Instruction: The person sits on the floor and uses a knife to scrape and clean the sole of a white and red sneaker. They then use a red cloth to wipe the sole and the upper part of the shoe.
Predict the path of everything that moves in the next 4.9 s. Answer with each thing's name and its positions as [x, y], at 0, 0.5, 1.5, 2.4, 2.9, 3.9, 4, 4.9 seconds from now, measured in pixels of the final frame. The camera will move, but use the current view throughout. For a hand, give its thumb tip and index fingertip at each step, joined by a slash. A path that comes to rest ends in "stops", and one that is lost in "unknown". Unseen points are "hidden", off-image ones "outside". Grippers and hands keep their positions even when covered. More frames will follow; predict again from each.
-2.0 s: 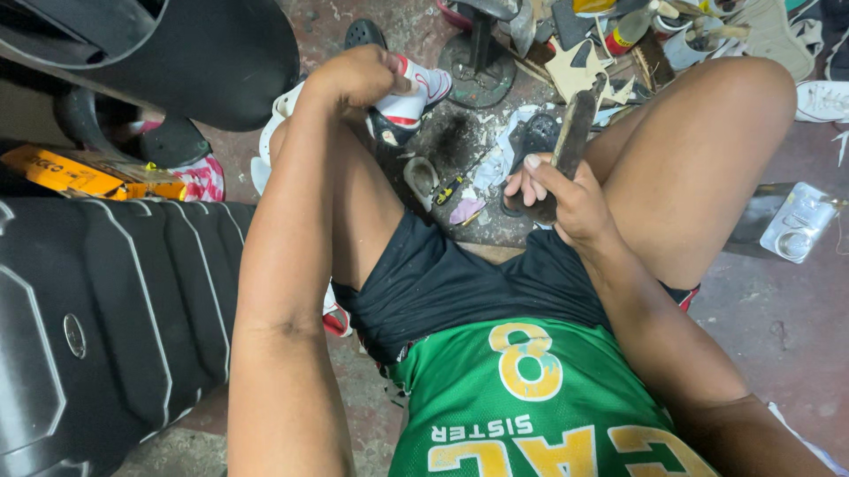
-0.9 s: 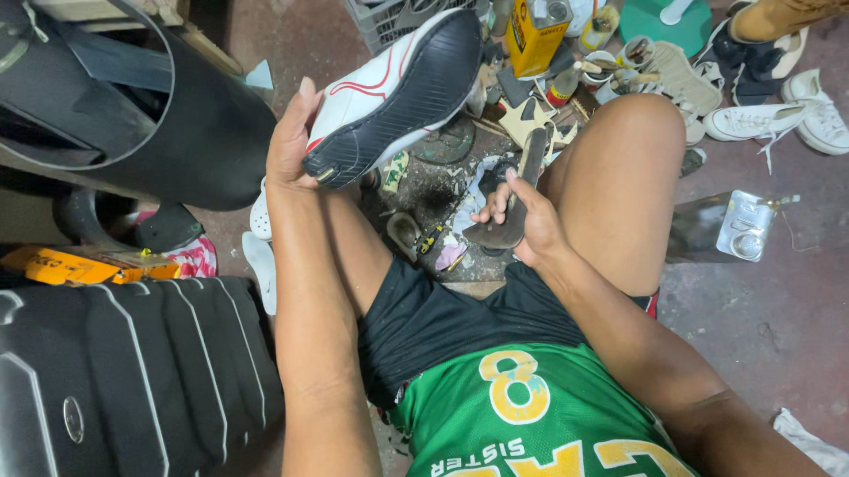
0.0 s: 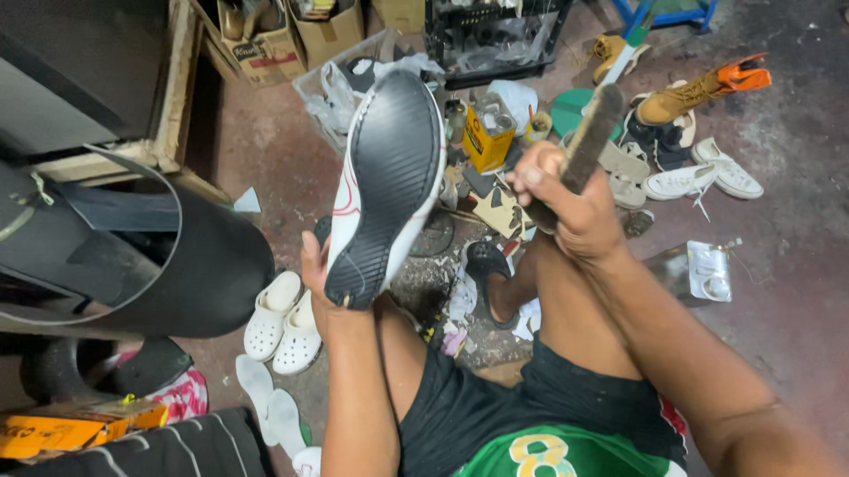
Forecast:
white and red sneaker with black sole: [385, 186] [416, 239] [414, 259] [423, 245] [420, 232] [413, 188] [408, 191] [335, 179]
curved-blade cobbler's knife: [578, 152] [514, 125] [524, 159] [511, 157] [506, 158] [465, 188] [459, 193] [686, 230]
left hand: [300, 233]/[360, 191] [319, 262]/[376, 229] [361, 302]/[356, 286] [354, 246]/[382, 236] [342, 241]/[366, 235] [356, 217]/[419, 200] [369, 214]/[409, 196] [317, 191]/[331, 182]
right hand: [536, 175]/[545, 197] [481, 159]/[462, 149] [505, 193]/[482, 184] [500, 166]/[487, 172] [502, 155]/[495, 177] [447, 210]/[464, 200] [442, 214]/[464, 205] [718, 220]/[682, 223]

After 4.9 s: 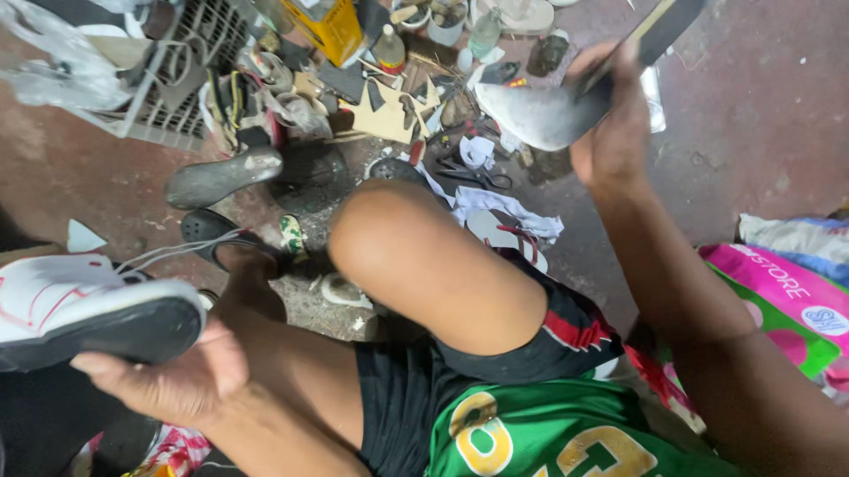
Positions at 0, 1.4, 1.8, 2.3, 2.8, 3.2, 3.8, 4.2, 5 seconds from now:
white and red sneaker with black sole: [93, 315] [151, 273] [170, 224] [270, 205] [293, 232] [279, 226] [278, 222] [276, 224] [266, 224]
curved-blade cobbler's knife: [590, 86] [481, 100] stops
red sandpaper-like pad: hidden [443, 118] [453, 130] [473, 155] [441, 223] [408, 226] [399, 223] [402, 226] [383, 208]
left hand: [77, 367]/[98, 314] [137, 328]/[159, 300] [200, 278]/[194, 247] [272, 235]/[282, 202] [307, 253]/[312, 229] [308, 263]/[308, 227] [317, 253]/[305, 222] stops
right hand: [629, 53]/[583, 74] [431, 115]/[435, 117] [448, 127]/[449, 121] [481, 158]/[470, 147] [435, 217]/[428, 213] [398, 233]/[396, 223] [384, 230]/[381, 216] [380, 228]/[376, 214] [372, 223]/[367, 208]

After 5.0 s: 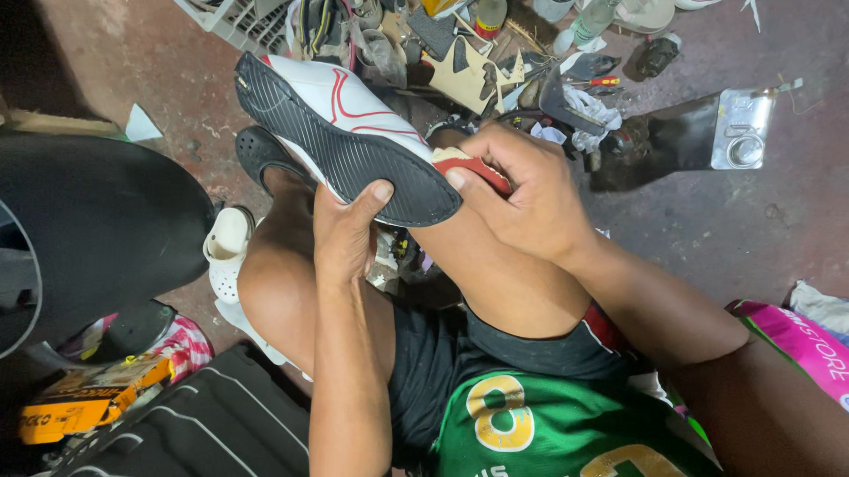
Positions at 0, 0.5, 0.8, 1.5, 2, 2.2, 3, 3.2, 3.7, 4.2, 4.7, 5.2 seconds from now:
white and red sneaker with black sole: [345, 139] [341, 136] [340, 134] [354, 147] [372, 155] [374, 154] [372, 157] [360, 158] [377, 220] [424, 242] [428, 265] [426, 257]
red sandpaper-like pad: [472, 168] [473, 172] [458, 144] [484, 199] [513, 181] [485, 178] [467, 210] [524, 181] [484, 221] [505, 228] [502, 219] [474, 240]
left hand: [391, 187]/[377, 149] [394, 188]/[376, 150] [403, 191]/[380, 151] [390, 187]/[376, 153] [366, 169]/[381, 167] [369, 168]/[383, 166] [374, 167]/[379, 157] [356, 177]/[366, 159] [377, 248]/[395, 208] [432, 315]/[394, 287] [446, 266]/[421, 225] [445, 264]/[419, 221]
right hand: [456, 178]/[457, 162] [449, 177]/[453, 160] [443, 155]/[447, 138] [466, 195]/[480, 192] [496, 181]/[508, 174] [473, 170]/[494, 160] [458, 187]/[479, 187] [511, 167]/[511, 162] [433, 262]/[466, 162] [456, 267]/[468, 191] [493, 233]/[488, 216] [468, 244]/[465, 231]

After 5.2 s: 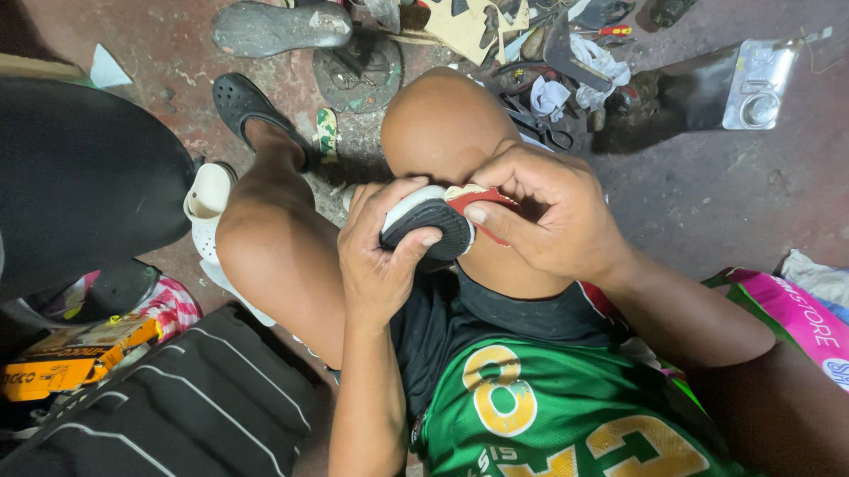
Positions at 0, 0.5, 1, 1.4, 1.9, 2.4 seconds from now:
white and red sneaker with black sole: [427, 225] [423, 223] [409, 207] [377, 235] [347, 214] [333, 212]
red sandpaper-like pad: [480, 205] [484, 211] [509, 211] [601, 195] [676, 161] hidden
left hand: [448, 232]/[419, 185] [438, 220]/[412, 180] [405, 195]/[390, 170] [325, 174]/[323, 153] [226, 160]/[255, 124] [171, 181]/[210, 133]
right hand: [473, 210]/[470, 196] [468, 205]/[470, 192] [500, 207]/[505, 193] [599, 177]/[602, 152] [679, 171]/[683, 151] [431, 234]/[401, 198]

